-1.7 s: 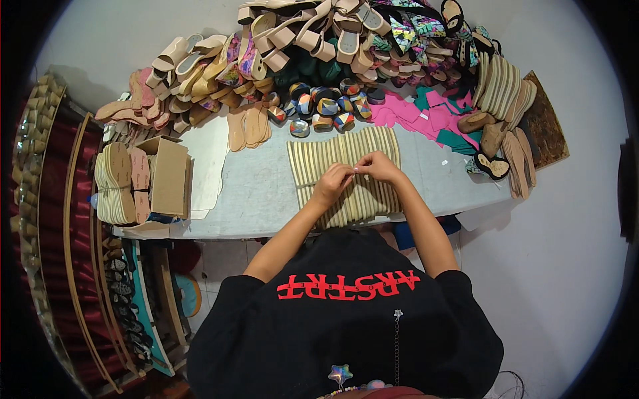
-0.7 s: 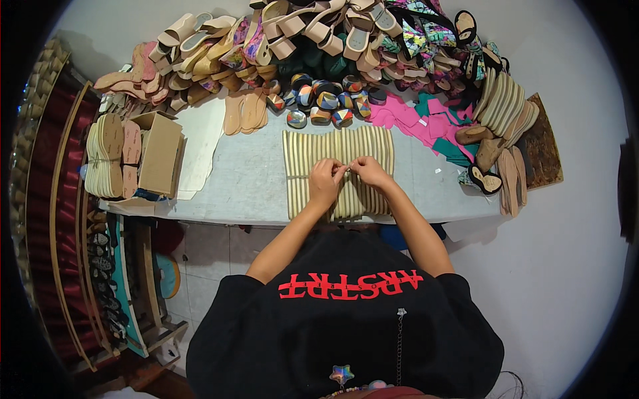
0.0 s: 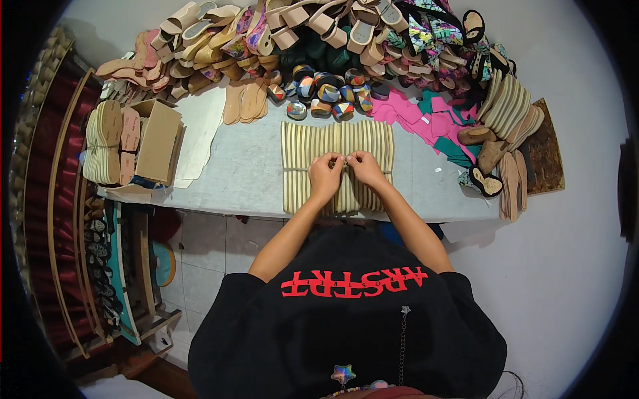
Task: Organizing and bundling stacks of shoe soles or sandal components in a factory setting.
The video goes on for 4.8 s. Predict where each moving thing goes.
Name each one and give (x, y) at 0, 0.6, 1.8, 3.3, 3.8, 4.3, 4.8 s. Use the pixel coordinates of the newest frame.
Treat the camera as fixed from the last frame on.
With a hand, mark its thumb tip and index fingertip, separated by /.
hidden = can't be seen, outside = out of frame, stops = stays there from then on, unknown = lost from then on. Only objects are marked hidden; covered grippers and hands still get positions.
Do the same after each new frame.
string-tied bundle of cream insoles: (337, 168) (338, 168) (285, 149) (100, 134) (103, 134) (93, 136) (82, 123)
left hand: (342, 159)/(339, 160) (337, 170)/(334, 169) (254, 184)/(231, 170) (83, 147)/(82, 144) (80, 145)/(84, 145) (67, 161)/(66, 152) (50, 158)/(46, 133)
right hand: (347, 158)/(348, 162) (354, 165)/(356, 166) (329, 170)/(336, 154) (101, 158)/(118, 130) (103, 154)/(120, 131) (107, 157)/(120, 135) (118, 135)/(128, 119)

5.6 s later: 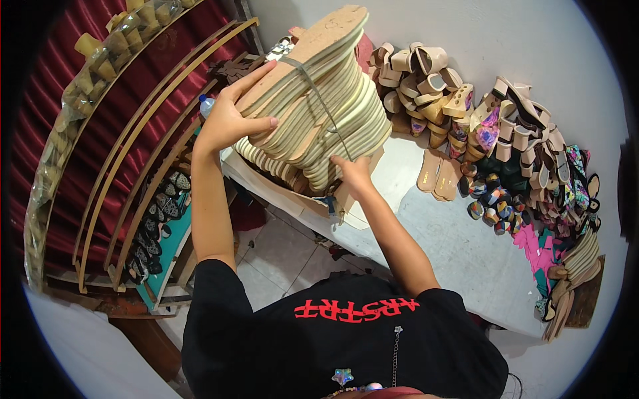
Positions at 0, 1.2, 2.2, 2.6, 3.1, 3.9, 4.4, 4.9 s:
string-tied bundle of cream insoles: (318, 100) (365, 125) (389, 153) (376, 127) (339, 107) (318, 110) (303, 112) (308, 109)
left hand: (273, 122)/(274, 65) (329, 202)/(321, 125) (358, 158)/(334, 132) (315, 139)/(325, 135) (337, 170)/(321, 154) (334, 176)/(310, 155) (273, 164)/(236, 150) (285, 137)/(253, 100)
right hand: (336, 155)/(354, 151) (396, 126)/(408, 110) (434, 157)/(419, 141) (420, 118)/(401, 107) (378, 88)/(367, 82) (338, 129)/(346, 86) (331, 131)/(356, 72) (332, 116)/(369, 89)

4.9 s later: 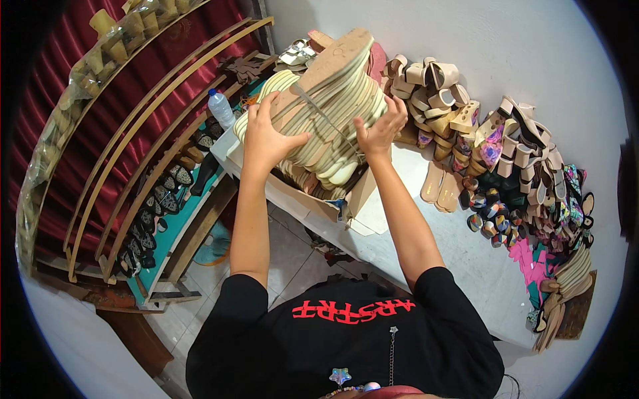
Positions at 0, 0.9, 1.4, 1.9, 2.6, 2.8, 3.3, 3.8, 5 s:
string-tied bundle of cream insoles: (329, 112) (320, 117) (313, 122) (314, 116) (300, 92) (299, 96) (296, 98) stops
left hand: (305, 137)/(276, 96) (286, 146)/(260, 108) (264, 147)/(250, 117) (262, 144)/(240, 109) (250, 97)/(251, 88) (253, 104)/(253, 89) (252, 108)/(256, 82) (251, 98)/(256, 82) (254, 92)/(264, 90)
right hand: (351, 121)/(388, 98) (390, 113)/(391, 121) (377, 150)/(375, 138) (363, 151)/(369, 137) (320, 104)/(351, 85) (319, 113)/(362, 92) (310, 121)/(359, 107) (312, 120)/(358, 118) (272, 113)/(298, 80)

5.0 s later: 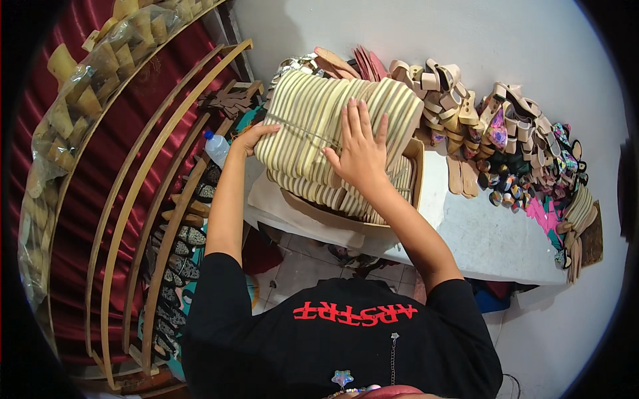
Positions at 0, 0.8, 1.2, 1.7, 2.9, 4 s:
left hand: (279, 127)/(282, 122) (245, 114)/(272, 120) (285, 91)/(269, 68) (494, 291)/(500, 270) (537, 255)/(530, 254) (563, 225)/(556, 226)
right hand: (327, 150)/(351, 109) (390, 180)/(407, 153) (422, 192)/(440, 172) (487, 254)/(498, 245) (544, 266)/(542, 264) (571, 217)/(572, 217)

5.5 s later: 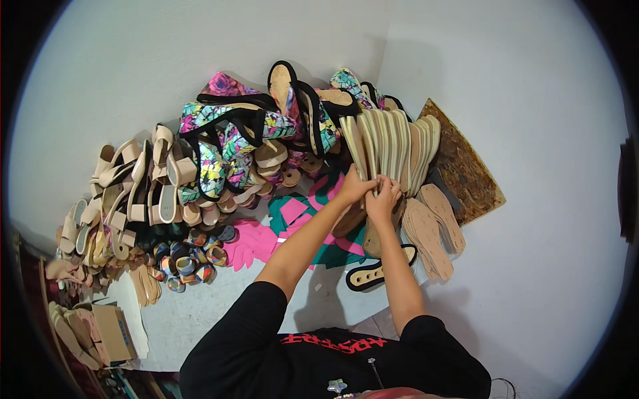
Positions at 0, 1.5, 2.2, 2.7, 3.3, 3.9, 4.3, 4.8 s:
cream insole with tan backing: (351, 145) (238, 306) (237, 305) (237, 305) hidden hidden hidden hidden
cream insole with tan backing: hidden (253, 301) (267, 299) (275, 307) stops
cream insole with tan backing: hidden (243, 286) (302, 269) (282, 281) (243, 302) stops
left hand: (376, 180)/(362, 165) (237, 314)/(225, 312) (270, 309)/(271, 305) (268, 299)/(269, 291) (241, 311)/(234, 303) (241, 313)/(224, 297) (241, 314)/(227, 300) (242, 316)/(232, 304)
right hand: (370, 189)/(380, 179) (266, 320)/(271, 305) (293, 308)/(295, 296) (287, 317)/(289, 301) (279, 321)/(282, 318) (261, 318)/(262, 306) (253, 325)/(252, 311) (257, 325)/(251, 313)

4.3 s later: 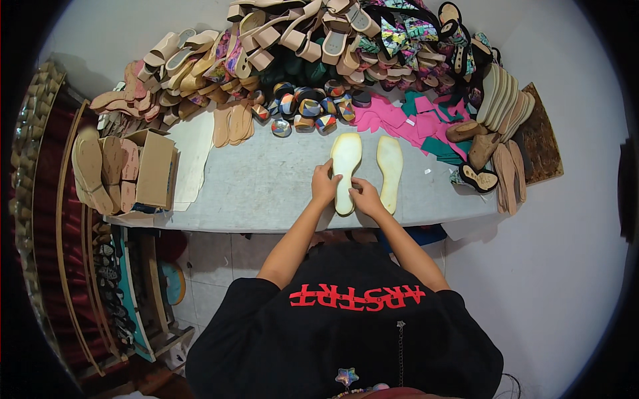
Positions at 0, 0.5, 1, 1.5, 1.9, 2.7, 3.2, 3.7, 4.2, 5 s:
small stack of cream insoles: (491, 96) (491, 96) (491, 96) (491, 96) (491, 96) (488, 94) (489, 95) (478, 117) (426, 119) (392, 142)
cream insole with tan backing: hidden hidden hidden hidden hidden hidden hidden (481, 118) (437, 117) (414, 142)
left hand: (340, 178)/(330, 161) (341, 180)/(334, 165) (354, 179)/(346, 161) (407, 168)/(400, 156) (463, 140)/(459, 131) (485, 123)/(476, 113) (483, 122)/(473, 113) (468, 156)/(457, 141) (418, 154)/(409, 144) (391, 164)/(376, 160)
right hand: (349, 191)/(351, 179) (355, 192)/(354, 178) (382, 194)/(397, 176) (413, 168)/(427, 154) (467, 149)/(476, 139) (478, 151)/(485, 143) (480, 147)/(486, 140) (469, 135)/(462, 129) (425, 136)/(421, 130) (395, 157)/(399, 152)

